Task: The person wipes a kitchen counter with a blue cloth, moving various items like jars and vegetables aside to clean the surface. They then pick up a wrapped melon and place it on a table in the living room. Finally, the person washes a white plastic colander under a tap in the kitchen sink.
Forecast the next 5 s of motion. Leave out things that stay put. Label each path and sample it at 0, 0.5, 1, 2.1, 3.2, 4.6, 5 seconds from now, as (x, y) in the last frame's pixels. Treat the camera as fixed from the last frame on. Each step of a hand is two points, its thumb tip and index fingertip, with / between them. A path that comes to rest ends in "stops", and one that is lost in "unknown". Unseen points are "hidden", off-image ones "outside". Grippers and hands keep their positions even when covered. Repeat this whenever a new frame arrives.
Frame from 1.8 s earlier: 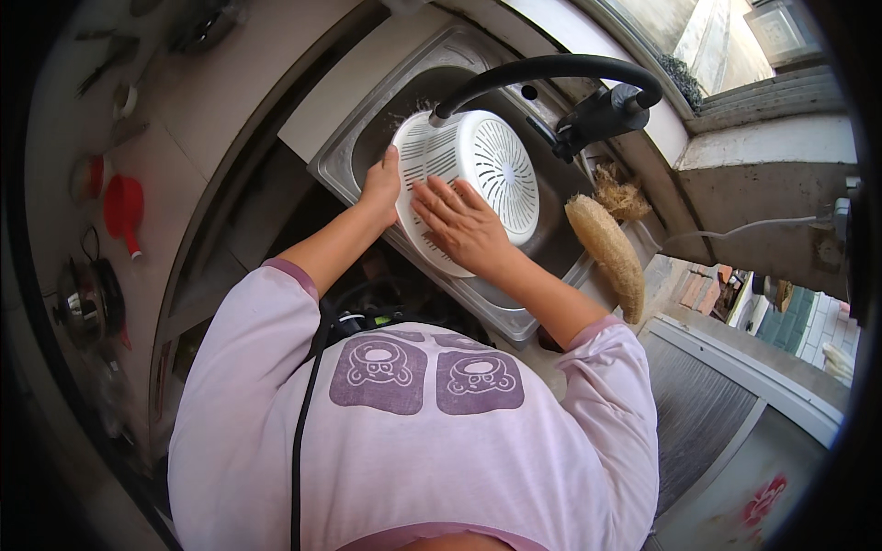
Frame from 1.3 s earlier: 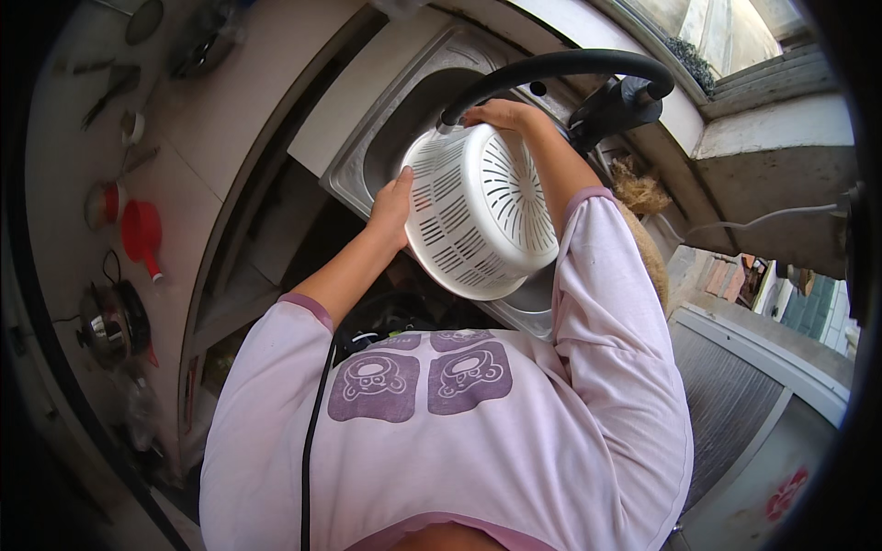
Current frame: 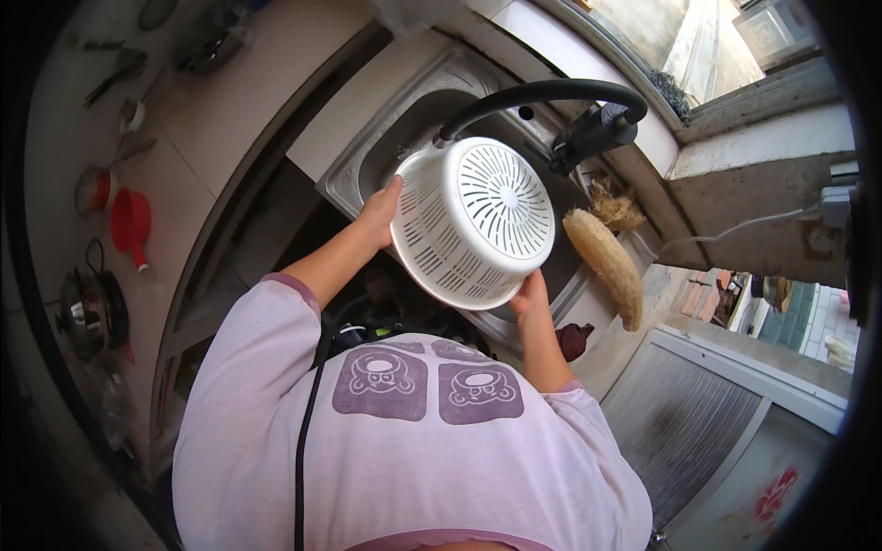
white plastic colander with pink rim: (473, 220) (496, 241) (517, 260) (464, 206) (420, 129) (409, 123) (407, 135)
left hand: (396, 176)/(415, 186) (411, 201)/(414, 202) (407, 195)/(416, 212) (366, 183)/(386, 202) (357, 193)/(349, 154) (362, 199)/(360, 175) (354, 207)/(354, 183)
right hand: (531, 256)/(516, 249) (578, 280)/(570, 259) (523, 313)/(536, 302) (474, 281)/(473, 279) (434, 213)/(423, 194) (427, 208)/(414, 190) (433, 221)/(423, 199)

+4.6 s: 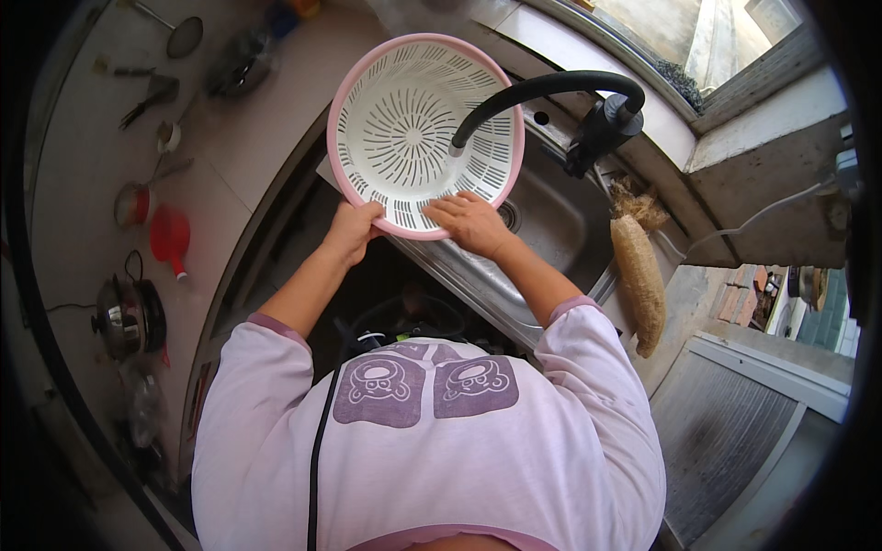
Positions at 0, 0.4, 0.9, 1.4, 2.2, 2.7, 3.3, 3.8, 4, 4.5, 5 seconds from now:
white plastic colander with pink rim: (426, 135) (426, 147) (450, 181) (453, 180) (442, 158) (422, 123) (373, 93) (320, 97) (326, 116) (611, 271) (764, 405)
left hand: (384, 209)/(383, 187) (378, 216)/(379, 195) (394, 228)/(403, 213) (394, 232)/(403, 214) (389, 223)/(390, 200) (371, 207)/(358, 174) (325, 196)/(311, 174) (307, 209)/(302, 177) (301, 231)/(304, 200) (450, 384)/(472, 318) (718, 421)/(726, 394)
right hand: (449, 216)/(436, 199) (457, 229)/(446, 208) (434, 233)/(434, 233) (483, 191)/(483, 189) (539, 155)/(534, 147) (538, 161)/(529, 153) (490, 201)/(482, 199) (506, 237)/(499, 231) (519, 269)/(509, 263) (598, 393)/(592, 382) (699, 468)/(699, 461)

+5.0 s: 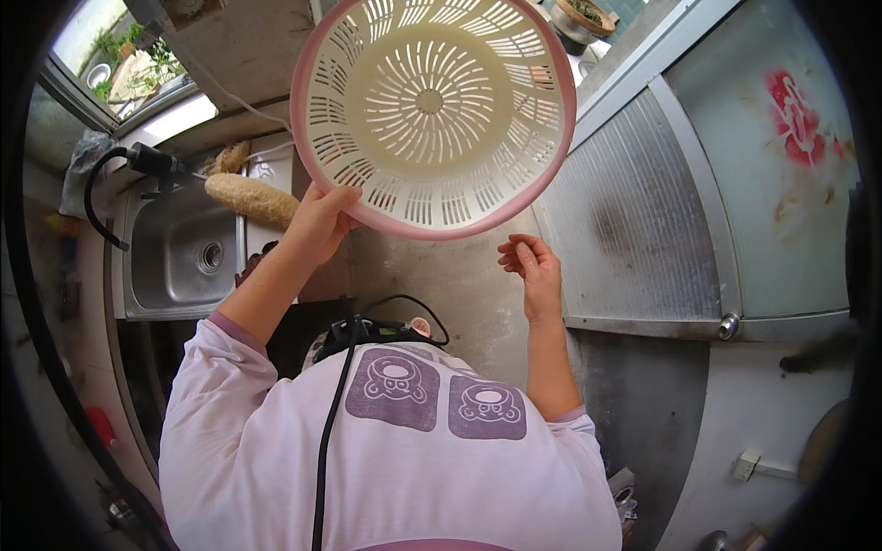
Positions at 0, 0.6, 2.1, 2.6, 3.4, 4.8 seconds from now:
white plastic colander with pink rim: (433, 107) (515, 35) outside outside outside outside
left hand: (352, 190)/(353, 165) (470, 69)/(466, 62) outside outside outside outside
right hand: (515, 243)/(505, 237) (579, 121)/(572, 120) outside outside outside outside

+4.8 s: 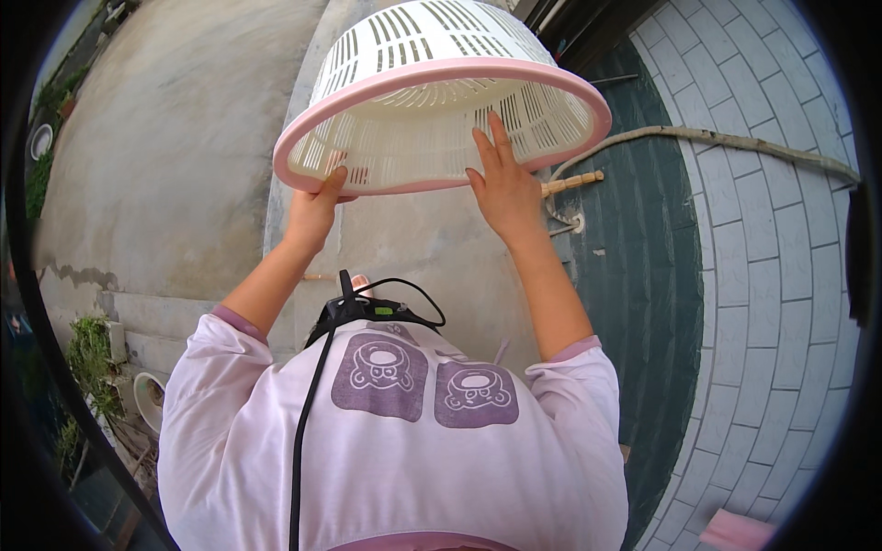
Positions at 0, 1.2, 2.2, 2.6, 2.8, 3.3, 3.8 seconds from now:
white plastic colander with pink rim: (438, 96) (286, 50) (293, 4) (381, 16) outside (478, 171) outside
left hand: (341, 166)/(340, 153) (257, 87)/(247, 91) (232, 127)/(216, 112) (231, 212)/(226, 213) (167, 148)/(161, 146) (248, 204)/(245, 204) (180, 87)/(169, 79)
right hand: (473, 175)/(477, 140) (436, 98)/(433, 92) outside outside outside (476, 151)/(484, 154) outside

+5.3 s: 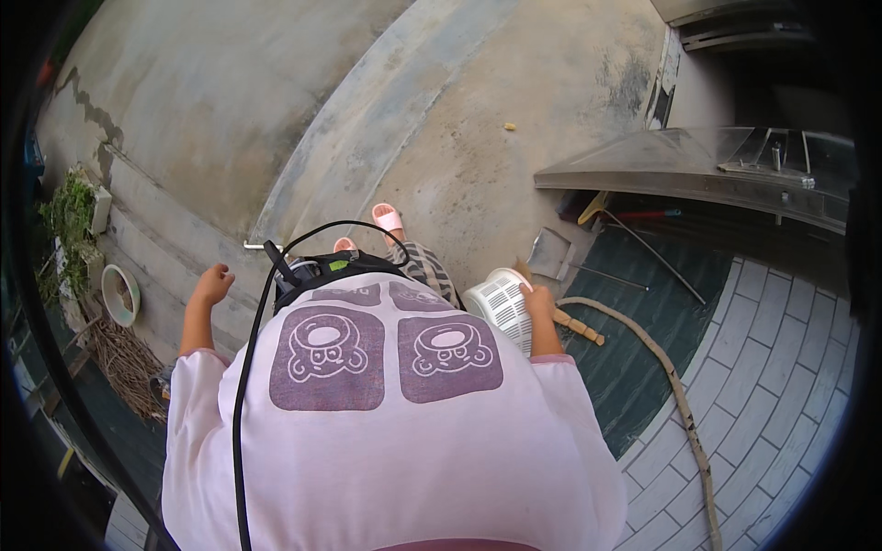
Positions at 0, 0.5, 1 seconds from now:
white plastic colander with pink rim: (502, 306) (810, 213) (525, 269)
left hand: (233, 270)/(230, 259) (267, 209)/(267, 196) (281, 169)/(275, 160)
right hand: (520, 283)/(527, 289) (784, 314)/(784, 295) (534, 269)/(540, 276)

